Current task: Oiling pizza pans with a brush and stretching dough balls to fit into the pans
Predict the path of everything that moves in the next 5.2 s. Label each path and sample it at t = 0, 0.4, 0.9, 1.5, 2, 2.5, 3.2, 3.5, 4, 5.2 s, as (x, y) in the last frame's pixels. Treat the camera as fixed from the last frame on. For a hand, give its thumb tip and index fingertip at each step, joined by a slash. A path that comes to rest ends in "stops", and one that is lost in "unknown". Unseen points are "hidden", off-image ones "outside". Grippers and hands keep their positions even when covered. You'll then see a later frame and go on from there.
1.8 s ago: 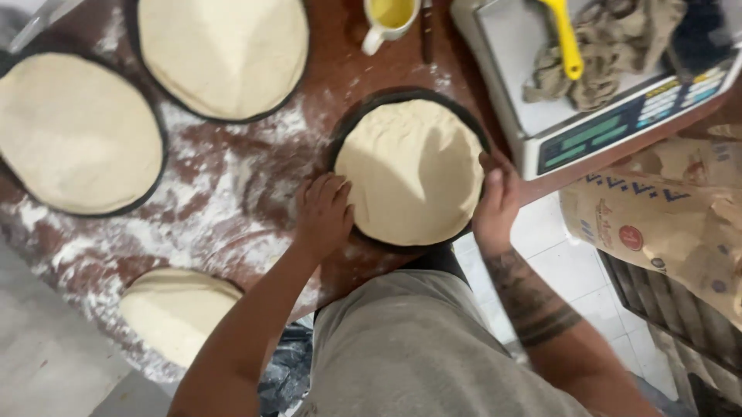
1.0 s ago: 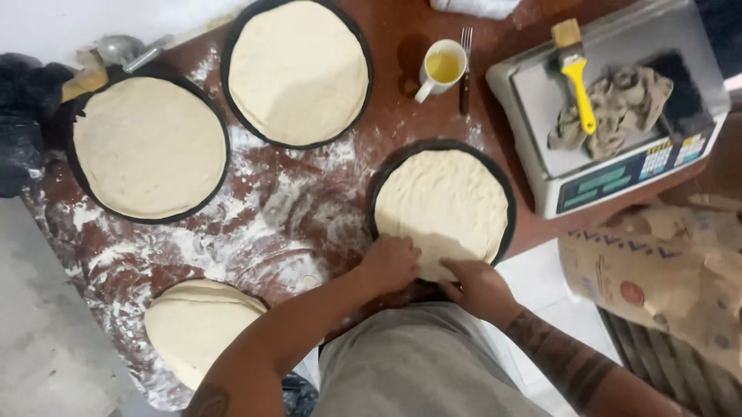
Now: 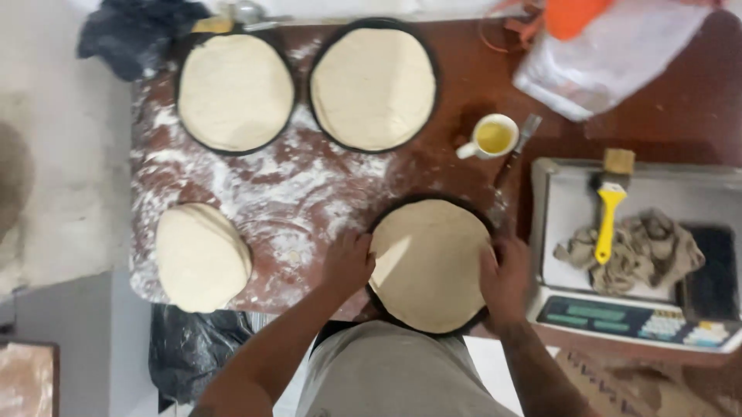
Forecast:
black pizza pan with stretched dough: (431, 265) (425, 261) (336, 140) (294, 85) stops
stack of flattened dough: (202, 257) (202, 257) (202, 257) (201, 253) (208, 254) (225, 249) (196, 250) (176, 221) (182, 216) (200, 222)
left hand: (374, 256)/(368, 234) (365, 254)/(359, 256) (225, 231)/(237, 232) (192, 285)/(201, 281) (191, 250)/(191, 242) (174, 269)/(183, 279) (173, 267)/(184, 265) (146, 235)/(176, 228) (128, 257)/(173, 244) (168, 181)/(161, 173)
right hand: (485, 248)/(493, 237) (481, 288)/(490, 290) (407, 167)/(415, 167) (329, 235)/(346, 230) (352, 253)/(352, 245) (224, 238)/(244, 239) (187, 262)/(212, 248) (120, 243)/(153, 208) (123, 280)/(145, 261) (187, 188)/(193, 177)

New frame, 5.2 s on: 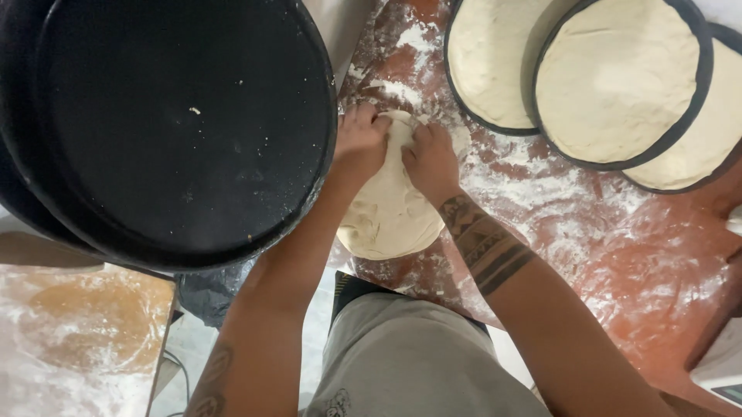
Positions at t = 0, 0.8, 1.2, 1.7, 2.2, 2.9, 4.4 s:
left hand: (387, 134)/(388, 122) (400, 151)/(401, 141) (400, 165)/(398, 153) (397, 186)/(396, 178) (394, 201)/(390, 201) (380, 162)/(380, 151) (376, 245)/(369, 246)
right hand: (405, 150)/(416, 139) (415, 123)/(428, 123) (421, 124)/(431, 126) (422, 130)/(432, 126) (422, 130)/(431, 126) (395, 141)/(412, 128) (395, 139)/(407, 123)

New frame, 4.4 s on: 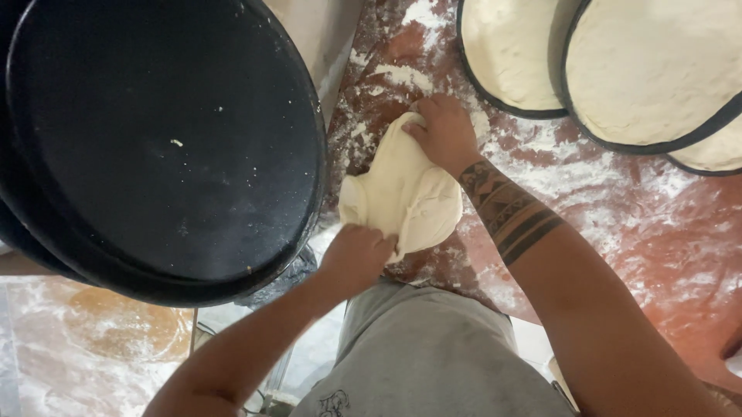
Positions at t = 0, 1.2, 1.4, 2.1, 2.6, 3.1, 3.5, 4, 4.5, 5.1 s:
stack of flattened dough: (400, 191) (408, 186) (406, 185) (408, 191) (404, 193) (408, 189) (406, 184) (449, 206) (441, 226) (440, 203)
left hand: (389, 247)/(382, 248) (384, 210)/(381, 210) (382, 210)/(378, 203) (387, 209)/(382, 218) (364, 249)/(356, 244) (398, 225)/(382, 179) (400, 171)/(392, 140) (435, 235)/(429, 198) (439, 195)/(421, 149) (443, 211)/(434, 160)
right hand: (407, 129)/(420, 110) (412, 242)/(415, 228) (399, 233)/(407, 208) (435, 160)/(435, 172) (461, 123)/(461, 132) (400, 229)/(408, 176) (406, 184)/(420, 145) (448, 245)/(465, 214) (443, 210)/(473, 174) (445, 214)/(459, 170)

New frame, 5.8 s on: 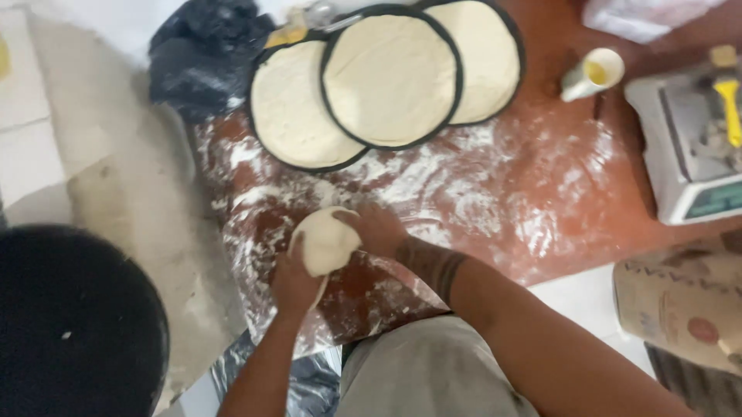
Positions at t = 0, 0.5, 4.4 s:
stack of flattened dough: (326, 242) (401, 239) (443, 229)
crumpled grey-brown rag: (719, 137) (719, 137) (683, 135)
left hand: (326, 272)/(300, 235) (375, 273)/(363, 239) unknown
right hand: (342, 247)/(336, 214) (453, 224)/(446, 206) outside

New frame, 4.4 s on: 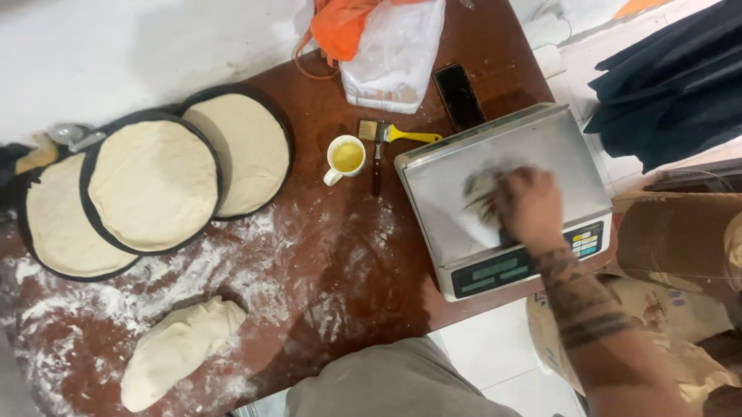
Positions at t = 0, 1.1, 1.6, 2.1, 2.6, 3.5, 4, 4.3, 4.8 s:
crumpled grey-brown rag: (493, 195) (463, 12) stops
digital kitchen scale: (506, 199) (506, 199) (506, 199) (506, 199) (506, 199) (506, 199) (506, 199) (508, 201) (524, 204)
right hand: (500, 195)/(509, 181) (530, 24)/(531, 10) (537, 269)/(535, 267) outside outside (621, 384)/(608, 377) (628, 251)/(615, 223) (633, 256)/(613, 218) (633, 229)/(627, 225)

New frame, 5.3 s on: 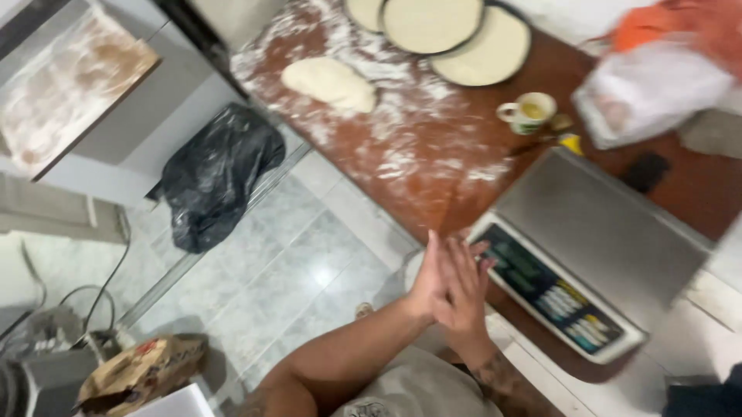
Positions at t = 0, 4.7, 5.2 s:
right hand: (455, 311)/(460, 258) (335, 109)/(351, 107) (352, 154)/(360, 157)

